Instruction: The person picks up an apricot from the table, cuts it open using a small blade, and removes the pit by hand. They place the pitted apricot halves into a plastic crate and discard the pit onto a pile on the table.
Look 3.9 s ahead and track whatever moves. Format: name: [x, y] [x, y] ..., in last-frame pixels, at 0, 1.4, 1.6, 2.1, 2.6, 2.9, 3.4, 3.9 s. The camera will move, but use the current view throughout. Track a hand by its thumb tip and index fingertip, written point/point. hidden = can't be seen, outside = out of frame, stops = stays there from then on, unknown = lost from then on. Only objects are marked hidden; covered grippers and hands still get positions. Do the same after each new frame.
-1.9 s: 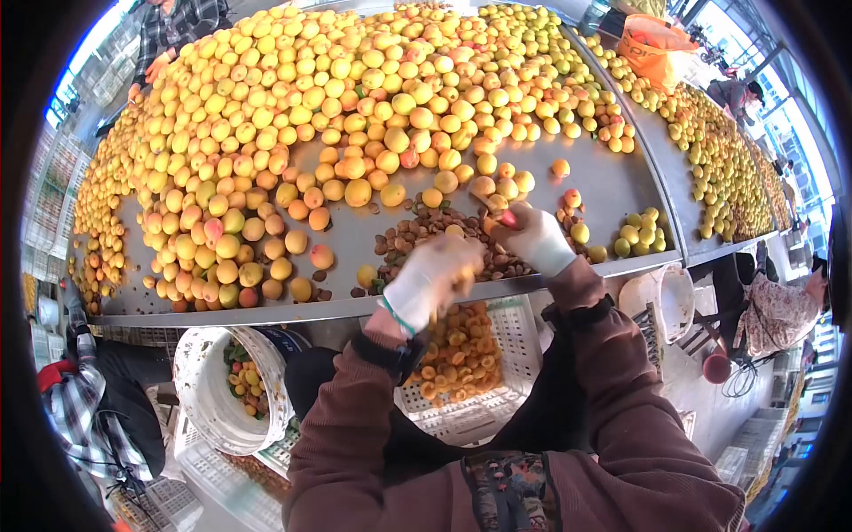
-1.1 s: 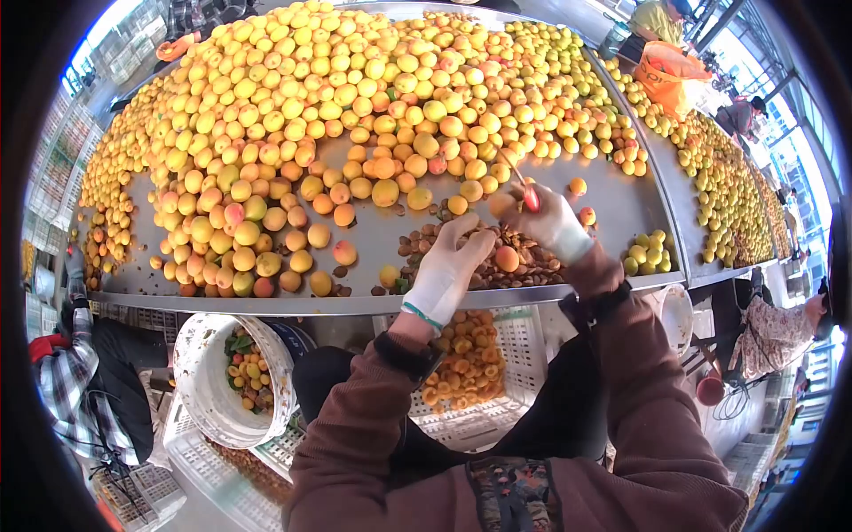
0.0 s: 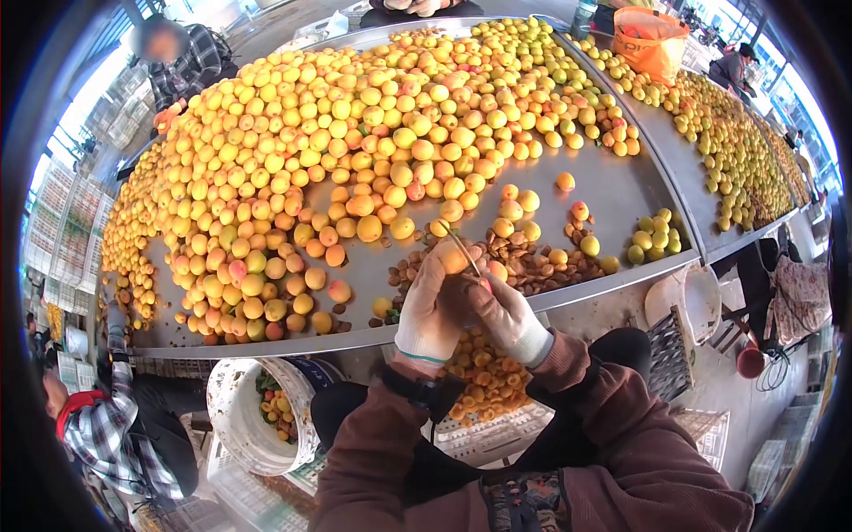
red-handled curved knife: [470, 259] [472, 292] [471, 292] [464, 283] [461, 269] [459, 273] [472, 273] [463, 278]
orange apricot: [453, 257] [446, 278] [442, 279] [441, 270] [456, 257] [453, 259] [462, 260] [453, 261]
left hand: [430, 261]/[458, 243] [448, 295]/[446, 249] [446, 298]/[428, 229] [445, 283]/[410, 221] [452, 259]/[440, 231] [461, 271]/[463, 251] [463, 264]/[474, 254] [442, 257]/[465, 252]
right hand: [476, 291]/[465, 285] [481, 322]/[480, 315] [476, 320]/[476, 314] [464, 306]/[468, 307] [464, 291]/[473, 293] [468, 292]/[479, 287] [472, 290]/[472, 284] [462, 294]/[467, 280]

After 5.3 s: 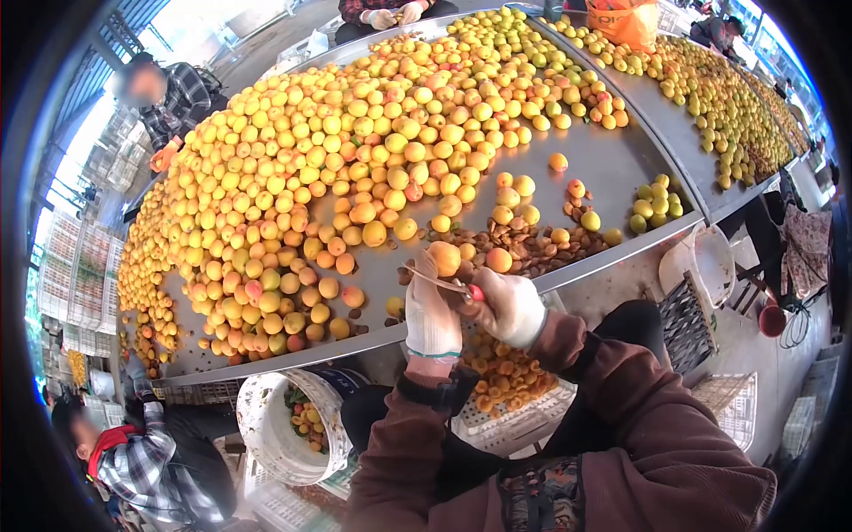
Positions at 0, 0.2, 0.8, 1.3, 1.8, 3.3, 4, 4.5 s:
red-handled curved knife: [453, 286] [489, 228] [502, 222] [549, 190] [519, 235] [527, 238] [484, 207] [471, 258]
reddish apricot half: [499, 261] [499, 261] [499, 261] [499, 261] hidden [514, 294] hidden hidden
orange apricot: [443, 259] [467, 263] [475, 274] [485, 284] hidden hidden hidden hidden
yellow-orange apricot: [507, 197] [507, 197] [507, 197] [507, 197] [507, 197] [507, 197] [478, 230] [453, 270]
left hand: [425, 260]/[453, 259] [454, 259]/[471, 253] [453, 262]/[470, 262] [460, 260]/[493, 269] [475, 271]/[480, 275] [496, 326]/[491, 309] [441, 252]/[482, 263] [436, 261]/[458, 249]
right hand: [462, 304]/[479, 286] [483, 261]/[491, 254] [493, 250]/[495, 252] [521, 207]/[521, 222] [481, 227]/[483, 245] [514, 252]/[521, 248] [483, 248]/[475, 211] [477, 280]/[472, 282]

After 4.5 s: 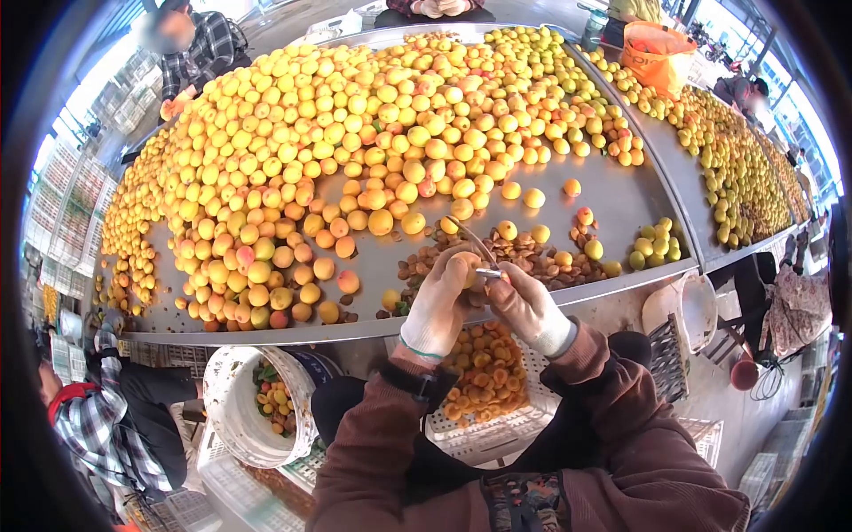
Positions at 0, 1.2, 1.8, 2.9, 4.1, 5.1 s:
red-handled curved knife: [489, 263] [475, 262] [470, 261] [488, 262] [577, 205] [557, 146]
yellow-orange apricot: [466, 273] [451, 250] [460, 255] [463, 271] [492, 273] [456, 270]
left hand: [456, 260]/[475, 252] [439, 246]/[457, 236] [461, 254]/[461, 241] [454, 260]/[471, 256] [489, 271]/[493, 251] [455, 247]/[459, 246]
right hand: [493, 286]/[484, 288] [481, 285]/[477, 285] [476, 289]/[472, 290] [475, 285]/[488, 253] [545, 218]/[541, 240] [535, 152]/[532, 173]

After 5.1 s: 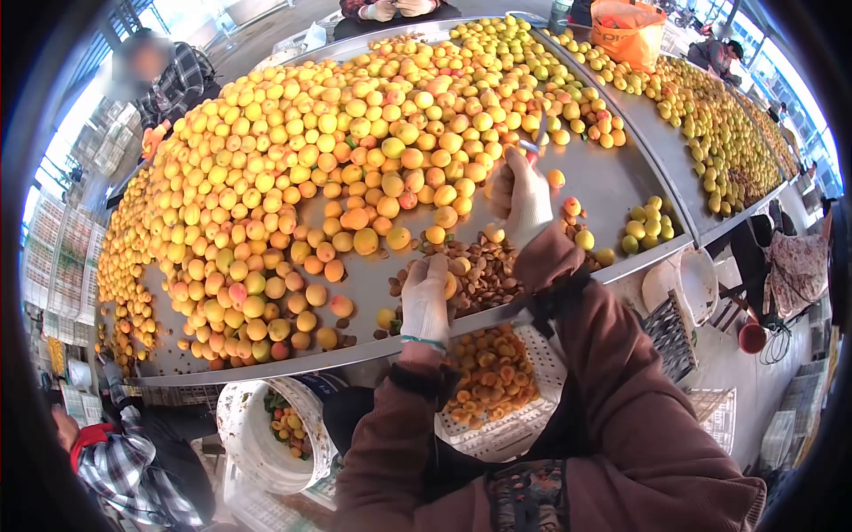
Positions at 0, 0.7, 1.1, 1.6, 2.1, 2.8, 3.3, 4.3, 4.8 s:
red-handled curved knife: [534, 144] [493, 240] [484, 269] [470, 281] [462, 290] [465, 283] [469, 283] [476, 261] [482, 276]
yellow apricot: hidden [480, 266] [456, 274] [460, 278] [447, 276] [442, 267] [452, 268] [468, 297] [475, 311]
left hand: [441, 261]/[445, 258] [464, 267]/[490, 263] [443, 270]/[455, 255] [454, 277]/[458, 262] [420, 273]/[459, 265] [430, 263]/[447, 251] [432, 266]/[451, 253] [455, 281]/[470, 278] [463, 286]/[480, 298]
right hand: [511, 153]/[511, 176] [479, 288]/[473, 251] [489, 293]/[486, 291] [480, 305]/[478, 302] [470, 309]/[478, 283] [463, 299]/[470, 287] [467, 299]/[482, 295] [474, 281]/[489, 279] [480, 288]/[489, 284]

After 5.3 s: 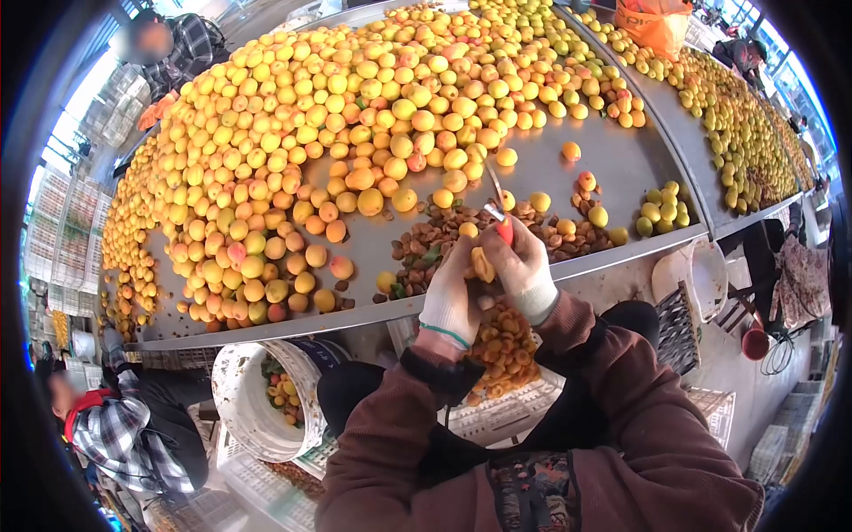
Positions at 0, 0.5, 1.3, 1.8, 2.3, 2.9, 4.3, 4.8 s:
red-handled curved knife: [499, 207] [494, 210] [506, 192] [496, 236] [509, 190] [485, 224] [459, 243] [463, 243]
yellow apricot: [482, 265] [468, 255] [469, 236] [405, 218] hidden hidden hidden hidden
yellow-orange apricot: [506, 201] [506, 201] [506, 201] [506, 201] [505, 200] [452, 229] [455, 237] [460, 237]
left hand: [460, 239]/[482, 242] [454, 227]/[456, 226] [498, 242]/[484, 220] [426, 208]/[417, 206] [488, 277]/[486, 254] [436, 228]/[462, 217] [438, 236]/[463, 235] [445, 230]/[461, 221]
right hand: [489, 232]/[487, 241] [484, 241]/[477, 234] [495, 224]/[484, 221] [487, 258]/[486, 252] [506, 207]/[516, 197] [494, 249]/[484, 251] [464, 270]/[469, 261] [470, 269]/[468, 261]

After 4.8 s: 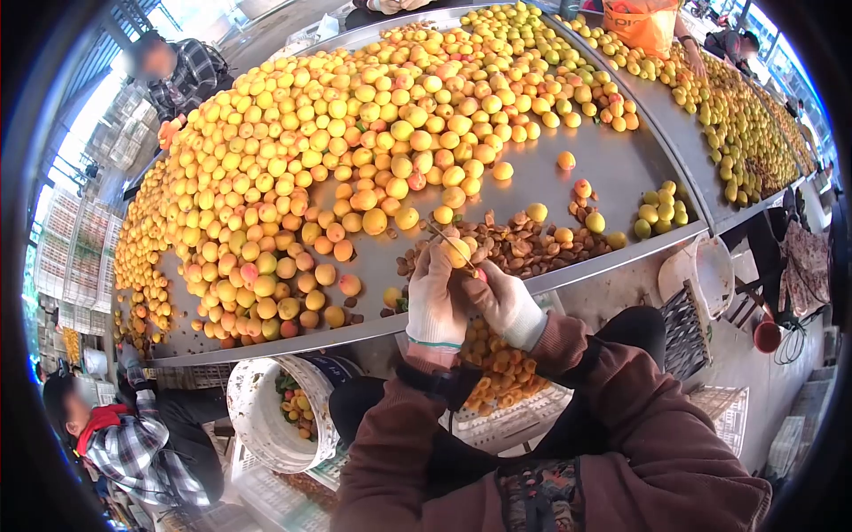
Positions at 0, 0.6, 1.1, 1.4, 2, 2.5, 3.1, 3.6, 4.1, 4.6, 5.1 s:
red-handled curved knife: [461, 257] [462, 255] [465, 243] [466, 247] [444, 261] [493, 229] [532, 215] [506, 234] [513, 226] [565, 181] [505, 229]
yellow-orange apricot: [455, 251] [453, 253] [460, 238] [464, 240] [460, 251] [473, 258] [487, 265] [495, 279] [492, 277] [482, 268] [455, 267]
left hand: [440, 245]/[456, 236] [456, 255]/[459, 236] [461, 240]/[467, 231] [451, 239]/[473, 239] [440, 248]/[459, 238] [492, 259]/[484, 242] [464, 253]/[483, 259] [467, 255]/[490, 253] [478, 255]/[483, 249] [477, 251]/[483, 251] [466, 253]/[472, 253]
right hand: [467, 281]/[467, 273] [472, 283]/[461, 274] [476, 268]/[468, 267] [475, 269]/[471, 271] [469, 287]/[477, 264] [495, 248]/[499, 251] [523, 232]/[508, 231] [492, 259]/[494, 265] [500, 248]/[497, 248] [531, 184]/[529, 220] [458, 234]/[464, 232]

